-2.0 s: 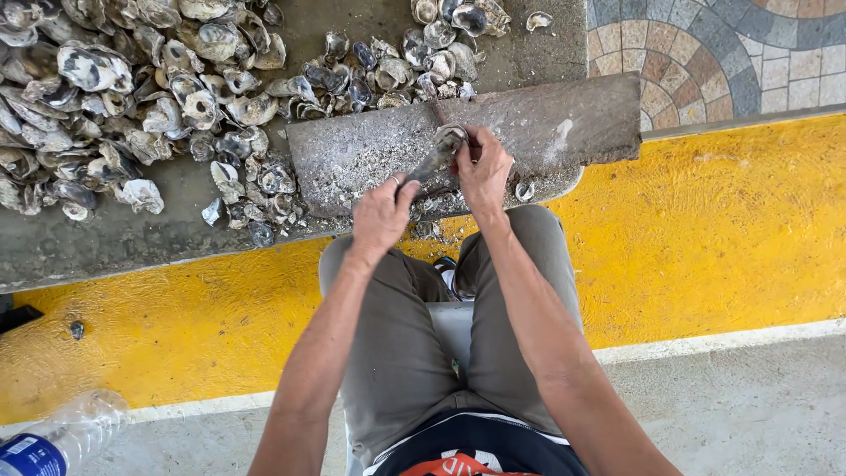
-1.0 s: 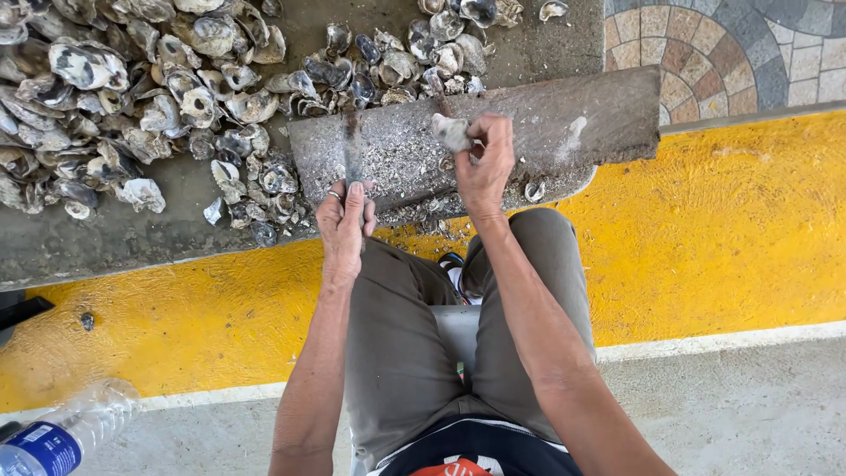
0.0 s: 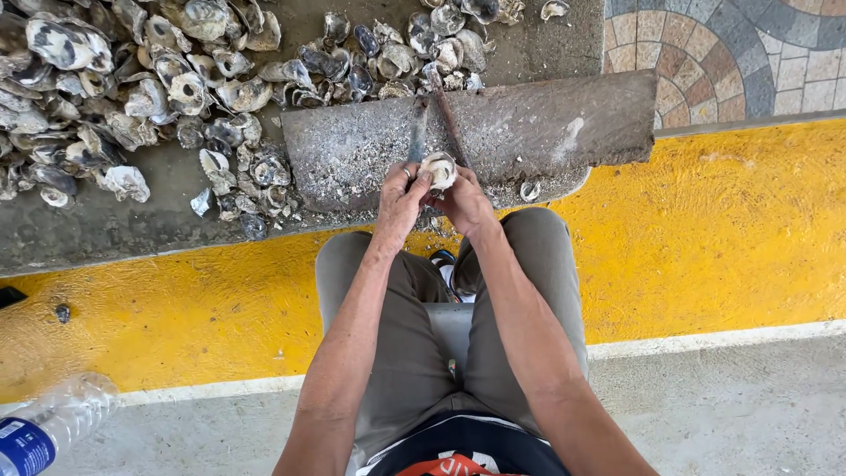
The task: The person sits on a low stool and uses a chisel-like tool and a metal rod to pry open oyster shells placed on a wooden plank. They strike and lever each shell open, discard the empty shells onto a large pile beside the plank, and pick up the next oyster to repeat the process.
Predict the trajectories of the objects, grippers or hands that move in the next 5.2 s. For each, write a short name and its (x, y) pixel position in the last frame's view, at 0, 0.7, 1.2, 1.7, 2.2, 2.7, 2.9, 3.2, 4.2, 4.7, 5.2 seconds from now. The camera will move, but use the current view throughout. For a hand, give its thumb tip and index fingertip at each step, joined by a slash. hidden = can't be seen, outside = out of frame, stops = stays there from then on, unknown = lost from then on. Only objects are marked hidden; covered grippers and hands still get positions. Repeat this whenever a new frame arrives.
flat metal punch tool with a nail tip: (416, 140) (453, 169) (434, 160) (431, 163) (428, 150) (432, 156) (437, 169) (437, 174) (404, 158) (373, 153) (380, 158)
white oyster shell: (438, 172) (402, 172) (399, 147) (409, 145) hidden hidden hidden hidden hidden hidden hidden
small dark oyster shell: (481, 8) (481, 8) (481, 8) (481, 8) (481, 8) (481, 8) (481, 8) (492, 21) (440, 94) (410, 135) (407, 143)
left hand: (429, 173)/(431, 175) (398, 186)/(397, 180) (396, 163)/(396, 155) (404, 167)/(394, 154) (126, 114)/(161, 109) outside (481, 5)/outside (480, 8)/outside (419, 175)/(412, 180) (373, 166)/(371, 170) (380, 177)/(367, 166)
right hand: (441, 166)/(432, 163) (444, 169)/(441, 171) (427, 186)/(443, 156) (426, 188)/(439, 163) (431, 187)/(440, 162) (430, 185)/(440, 162) (430, 185)/(438, 164) (429, 183)/(437, 161) (410, 217)/(417, 191) (467, 188)/(486, 156) (474, 181)/(483, 154)

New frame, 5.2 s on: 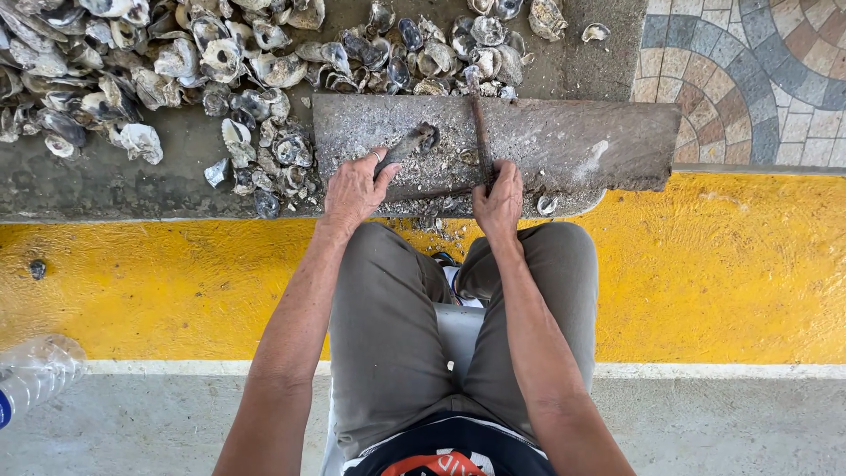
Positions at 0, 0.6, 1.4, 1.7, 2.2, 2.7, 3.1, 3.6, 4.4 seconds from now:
flat metal punch tool with a nail tip: (400, 149) (403, 157) (404, 155) (408, 161) (423, 153) (448, 158) (400, 139) (388, 134) (404, 151)
rusty metal rod: (482, 152) (476, 138) (468, 165) (473, 163) (477, 153) (482, 117) stops
small dark oyster shell: (427, 136) (427, 136) (427, 136) (427, 136) (457, 129) (486, 131) (481, 138) (469, 137) (440, 135)
left hand: (399, 168)/(385, 156) (404, 172)/(389, 156) (405, 174)/(392, 158) (410, 179)/(399, 160) (419, 175)/(415, 156) (433, 172)/(429, 152) (403, 156)/(414, 147) (395, 155)/(401, 143) (386, 168)/(389, 152)
right hand: (487, 186)/(500, 160) (480, 195)/(503, 162) (465, 199)/(479, 166) (482, 203)/(491, 166) (479, 157)/(496, 116) (482, 141)/(483, 120) (481, 148)/(488, 120) (471, 148)/(477, 120) (443, 143)/(441, 131)

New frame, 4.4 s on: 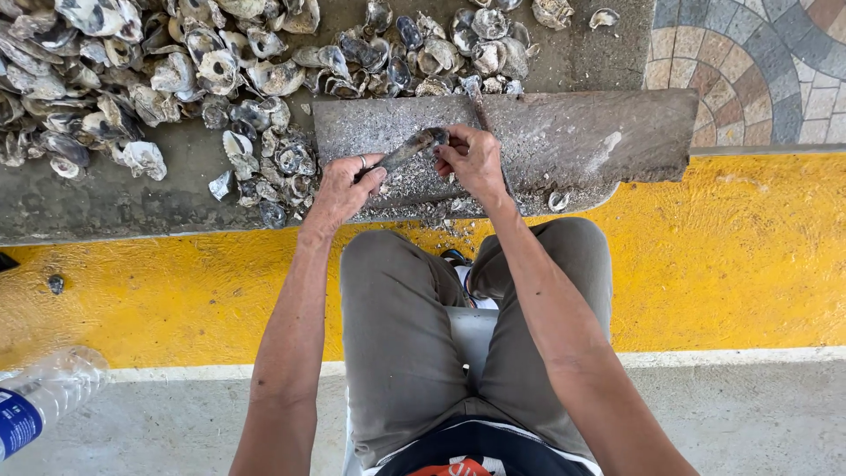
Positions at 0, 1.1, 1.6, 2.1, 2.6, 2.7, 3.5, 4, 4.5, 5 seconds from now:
flat metal punch tool with a nail tip: (399, 156) (396, 154) (392, 154) (392, 157) (392, 156) (390, 151) (391, 152) (397, 175) (419, 206) (427, 192)
rusty metal rod: (484, 122) (485, 152) (471, 188) (434, 216) (445, 195) (414, 209) (483, 164) (478, 187) (488, 249) (488, 249)
small dark oyster shell: (435, 138) (412, 132) (412, 132) (412, 132) (412, 132) (412, 132) (412, 132) (426, 132) (458, 170) (479, 167)
left hand: (382, 175)/(384, 157) (390, 173)/(386, 156) (387, 171)/(382, 154) (386, 173)/(379, 156) (386, 172)/(380, 154) (387, 174)/(381, 156) (383, 173)/(379, 155) (393, 185)/(404, 183) (420, 215)/(433, 211) (402, 218)/(398, 191)
right hand: (438, 146)/(436, 134) (484, 177)/(503, 150) (476, 177)/(472, 170) (460, 213)/(467, 182) (460, 213)/(480, 183) (447, 219)/(450, 182) (489, 196)/(501, 152) (487, 186)/(502, 144) (463, 185)/(454, 149) (490, 178)/(481, 139)

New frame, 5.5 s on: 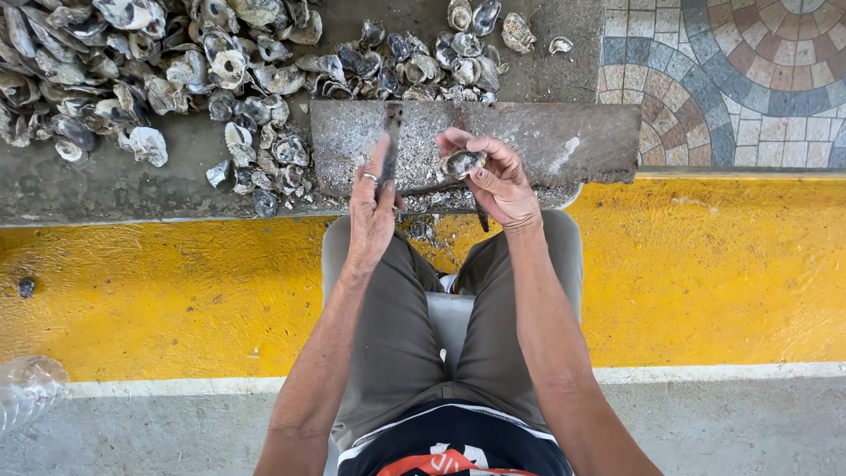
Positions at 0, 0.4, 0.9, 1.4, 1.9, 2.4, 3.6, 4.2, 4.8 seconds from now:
flat metal punch tool with a nail tip: (389, 152) (399, 143) (389, 139) (391, 141) (396, 149) (397, 152) (386, 173) (390, 169) (391, 163)
rusty metal rod: (478, 206) (478, 206) (478, 206) (478, 206) (478, 206) (478, 206) (448, 180) (448, 150) (477, 151)
small dark oyster shell: (463, 164) (440, 173) (436, 163) (428, 141) (425, 135) (415, 143) stops
left hand: (392, 183)/(385, 144) (427, 177)/(427, 173) (414, 171)/(412, 162) (379, 166)/(382, 136) (386, 172)/(392, 143) (385, 174)/(392, 146) (376, 180)/(384, 156) stops
right hand: (474, 173)/(472, 144) (444, 188)/(441, 155) (456, 160)/(451, 150) (447, 136)/(445, 135) (443, 124)/(437, 125) (467, 141)/(473, 121) (467, 210)/(468, 175) (464, 201)/(472, 166) (485, 193)/(493, 151)

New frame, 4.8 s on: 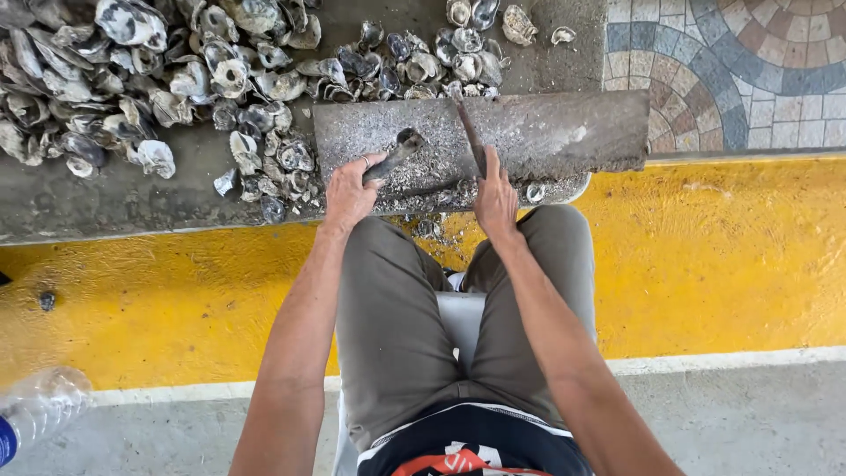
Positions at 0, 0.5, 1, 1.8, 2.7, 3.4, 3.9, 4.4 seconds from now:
flat metal punch tool with a nail tip: (389, 161) (393, 160) (413, 158) (379, 150) (408, 163) (413, 30) (407, 16) (406, 113)
small dark oyster shell: (410, 139) (410, 139) (453, 142) (490, 147) hidden hidden hidden hidden
grey oyster shell: hidden hidden hidden hidden hidden hidden (429, 52) (430, 132)
left hand: (380, 181)/(385, 156) (384, 181)/(388, 156) (405, 177)/(409, 151) (392, 165)/(385, 138) (415, 178)/(408, 159) (417, 57)/(405, 37) (424, 47)/(416, 42) (416, 130)/(408, 127)
right hand: (486, 187)/(491, 145) (472, 187)/(486, 144) (459, 159)/(449, 116) (478, 158)/(486, 122) (422, 132)/(419, 100) (484, 170)/(501, 152) stops

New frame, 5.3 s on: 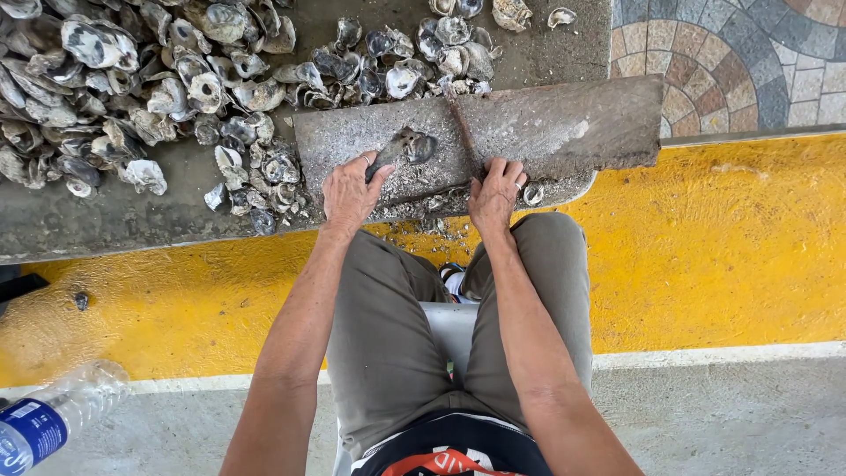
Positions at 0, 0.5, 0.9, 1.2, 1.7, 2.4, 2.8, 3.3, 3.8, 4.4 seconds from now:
rusty metal rod: (468, 145) (470, 148) (420, 169) (413, 169) (421, 157) (431, 181) (438, 198) (438, 195) (420, 159) (445, 154)
right hand: (476, 183)/(492, 162) (474, 179)/(485, 170) (443, 209)/(438, 172) (445, 210)/(437, 173) (442, 211)/(439, 179) (448, 228)/(448, 186) (451, 239)/(456, 202) (452, 239)/(457, 200) (444, 211)/(448, 176) (460, 197)/(465, 161)

